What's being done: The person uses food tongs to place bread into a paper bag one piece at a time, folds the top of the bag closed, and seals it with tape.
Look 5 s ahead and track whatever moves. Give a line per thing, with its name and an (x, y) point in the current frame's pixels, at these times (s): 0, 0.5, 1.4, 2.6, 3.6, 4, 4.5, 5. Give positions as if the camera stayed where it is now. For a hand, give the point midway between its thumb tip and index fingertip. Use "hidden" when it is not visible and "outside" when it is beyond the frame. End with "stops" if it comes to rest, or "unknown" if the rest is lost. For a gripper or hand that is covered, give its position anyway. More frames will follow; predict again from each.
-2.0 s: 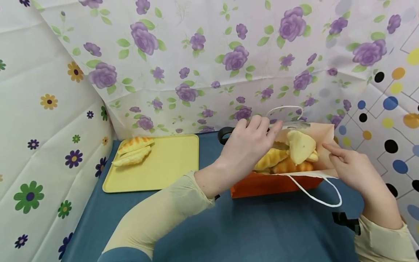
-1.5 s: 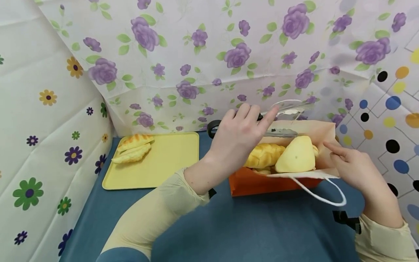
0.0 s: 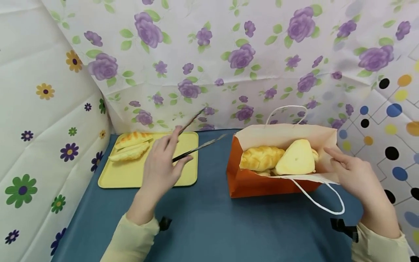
metal food tongs with black grips: (185, 142) (143, 174) (103, 183) (116, 166) (118, 161) (117, 162) (119, 166) (128, 167)
pale yellow croissant: (130, 152) (130, 152) (130, 152) (130, 152) (133, 153) (133, 153) (136, 156) (147, 152)
left hand: (186, 143) (144, 172) (99, 186) (112, 167) (112, 162) (112, 163) (118, 168) (128, 168)

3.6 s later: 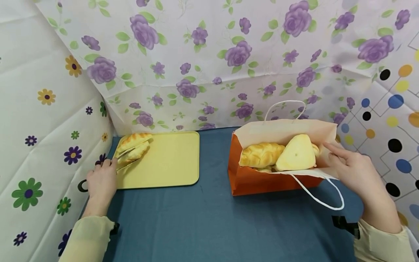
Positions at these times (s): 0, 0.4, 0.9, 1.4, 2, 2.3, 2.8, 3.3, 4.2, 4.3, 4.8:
metal food tongs with black grips: (120, 162) (119, 164) (121, 168) (129, 168) (143, 168) (150, 167) (154, 165) (167, 155) (213, 144) (214, 145) (219, 145)
pale yellow croissant: (134, 154) (133, 154) (136, 156) (146, 152) (162, 149) (168, 149) (174, 147) (195, 134) (249, 128) (251, 129) (259, 128)
left hand: (114, 163) (115, 165) (120, 170) (130, 169) (143, 168) (147, 168) (151, 166) (167, 155) (210, 147) (211, 147) (217, 147)

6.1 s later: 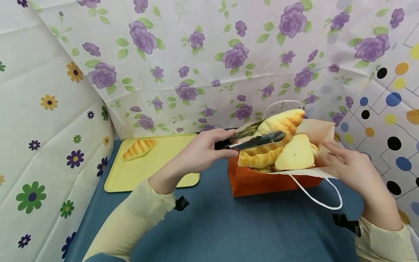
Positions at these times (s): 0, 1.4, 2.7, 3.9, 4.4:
metal food tongs with black grips: (241, 140) (236, 140) (160, 158) (123, 156) (123, 156)
pale yellow croissant: (278, 129) (271, 163) stops
left hand: (234, 141) (228, 140) (160, 158) (123, 156) (120, 157)
right hand: (319, 146) (337, 142) (330, 146) (328, 146) (327, 147)

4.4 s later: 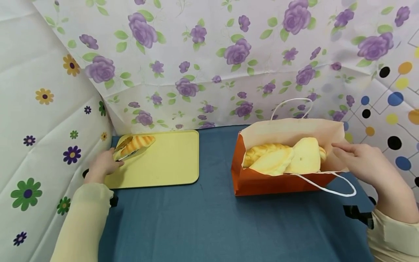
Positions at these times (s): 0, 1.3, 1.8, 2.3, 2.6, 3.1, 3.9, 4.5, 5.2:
metal food tongs with black grips: (121, 153) (123, 152) (133, 146) (160, 138) (171, 131) (219, 127) (251, 140) (253, 141) (224, 147)
orange-striped croissant: (136, 144) (140, 144) (152, 136) (182, 125) (199, 114) (257, 110) (276, 134) (276, 143) (272, 143)
left hand: (119, 154) (121, 154) (132, 148) (157, 137) (170, 130) (212, 130) (246, 140) (248, 141) (226, 149)

